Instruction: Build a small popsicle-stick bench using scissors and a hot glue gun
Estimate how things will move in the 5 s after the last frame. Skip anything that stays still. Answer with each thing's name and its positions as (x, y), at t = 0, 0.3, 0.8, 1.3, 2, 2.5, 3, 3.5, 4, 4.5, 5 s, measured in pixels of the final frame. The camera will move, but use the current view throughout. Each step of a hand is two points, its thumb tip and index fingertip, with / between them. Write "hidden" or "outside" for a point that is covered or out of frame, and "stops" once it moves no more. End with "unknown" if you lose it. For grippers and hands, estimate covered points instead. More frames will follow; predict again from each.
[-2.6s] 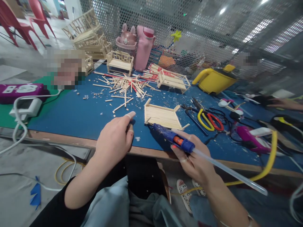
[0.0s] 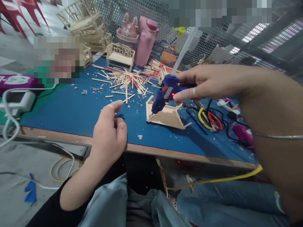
blue hot glue gun: hidden (207, 95) (205, 116) (195, 116) (264, 135) outside outside (268, 100) (240, 169) (212, 161) (216, 162)
wooden stick bench base with legs: (167, 116) (167, 116) (167, 116) (166, 115) (166, 113) (170, 116) (170, 121) (161, 119) (161, 115) stops
left hand: (121, 121)/(124, 102) (123, 120)/(126, 104) (146, 101)/(145, 102) (157, 106)/(152, 106) (144, 104)/(149, 102) (153, 106)/(155, 104) (156, 111)/(152, 110) (149, 130)/(148, 125) (158, 132)/(158, 115) stops

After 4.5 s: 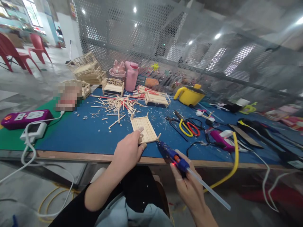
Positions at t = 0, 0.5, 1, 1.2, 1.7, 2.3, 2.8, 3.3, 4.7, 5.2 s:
blue hot glue gun: (174, 157) (175, 158) (186, 154) (194, 153) (189, 152) (183, 101) (163, 96) stops
left hand: (144, 144)/(142, 130) (143, 143)/(142, 130) (140, 142)/(143, 131) (139, 142)/(143, 129) (130, 131)/(130, 115) (141, 144)/(127, 120) (139, 147)/(126, 122) (141, 145)/(134, 117) (138, 143)/(137, 125) (138, 143)/(137, 124)
right hand: (173, 164)/(175, 151) (175, 165)/(177, 152) (186, 164)/(184, 158) (194, 164)/(188, 160) (192, 163)/(186, 157) (184, 103)/(180, 97) (167, 101)/(163, 96) (174, 143)/(168, 122) (173, 142)/(164, 131) (173, 142)/(164, 131)

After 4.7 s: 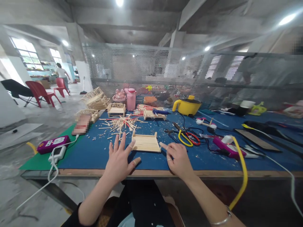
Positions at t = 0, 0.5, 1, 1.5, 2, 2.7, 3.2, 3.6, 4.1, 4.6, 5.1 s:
wooden stick bench base with legs: (146, 143) (145, 143) (146, 144) (146, 143) (146, 143) (145, 143) (145, 141) (146, 143) (148, 138) (152, 136) (165, 136)
left hand: (137, 157)/(135, 140) (137, 156)/(135, 140) (137, 157)/(134, 139) (103, 139)/(111, 137) (123, 154)/(130, 139) (126, 161)/(135, 144) (121, 150)/(114, 134) (126, 149)/(131, 132) (135, 140)/(137, 139) (141, 134)/(141, 136) (143, 125)/(143, 123)
right hand: (169, 153)/(159, 144) (169, 152)/(159, 143) (169, 152)/(160, 141) (172, 148)/(173, 138) unknown

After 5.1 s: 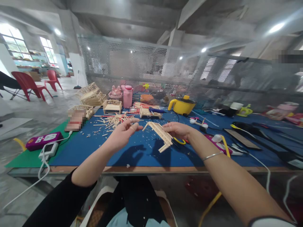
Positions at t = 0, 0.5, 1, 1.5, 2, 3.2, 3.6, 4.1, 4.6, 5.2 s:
wooden stick bench base with legs: (160, 134) (155, 139) (157, 140) (162, 138) (145, 130) (144, 115) (144, 116) (132, 116) (141, 124) (124, 112)
left hand: (139, 122)/(139, 120) (142, 133)/(139, 126) (140, 132)/(136, 122) (150, 135)/(155, 114) (143, 129)/(143, 124) (137, 125)/(140, 117) (136, 125)/(140, 117) (131, 114)/(129, 111) (140, 124)/(140, 123) (130, 116)/(128, 114)
right hand: (160, 131)/(159, 132) (156, 133)/(155, 135) (156, 134)/(154, 135) (147, 127)/(142, 140) (164, 107)/(163, 106) (148, 120)/(147, 123) (148, 121)/(148, 123) (160, 113)/(158, 116) (144, 125)/(143, 121) (141, 127)/(141, 120)

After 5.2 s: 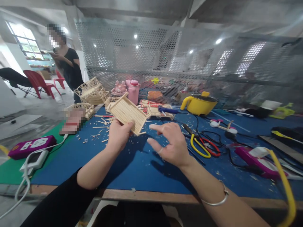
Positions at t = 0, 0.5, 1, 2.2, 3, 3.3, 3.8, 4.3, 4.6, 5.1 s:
wooden stick bench base with legs: (128, 114) (129, 111) (128, 110) (131, 112) (132, 116) (134, 118) (128, 110) stops
left hand: (136, 120)/(133, 116) (137, 120)/(136, 116) (137, 120)/(136, 117) (138, 121)/(136, 118) (134, 119)/(133, 114) (136, 120)/(136, 115) (138, 120)/(137, 119) stops
right hand: (152, 136)/(151, 127) (144, 137)/(143, 137) (144, 137)/(143, 137) (144, 137)/(143, 138) (163, 126)/(164, 130) (153, 134)/(157, 139) (145, 137)/(147, 133) (146, 137)/(145, 137) stops

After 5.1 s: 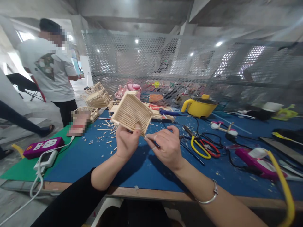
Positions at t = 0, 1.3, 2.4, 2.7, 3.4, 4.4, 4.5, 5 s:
wooden stick bench base with legs: (133, 113) (149, 131) (145, 130) (146, 130) (141, 122) (150, 127) (144, 118) (148, 127)
left hand: (140, 123)/(140, 123) (144, 132)/(149, 131) (147, 134)/(149, 136) (147, 135)/(150, 136) (138, 120)/(137, 118) (144, 125)/(146, 123) (142, 121)/(141, 119) (147, 125)/(147, 124)
right hand: (147, 138)/(146, 139) (156, 134)/(153, 130) (156, 135)/(156, 138) (155, 135)/(156, 138) (166, 127)/(167, 114) (163, 122)/(158, 128) (169, 118)/(164, 123) (157, 128)/(153, 128)

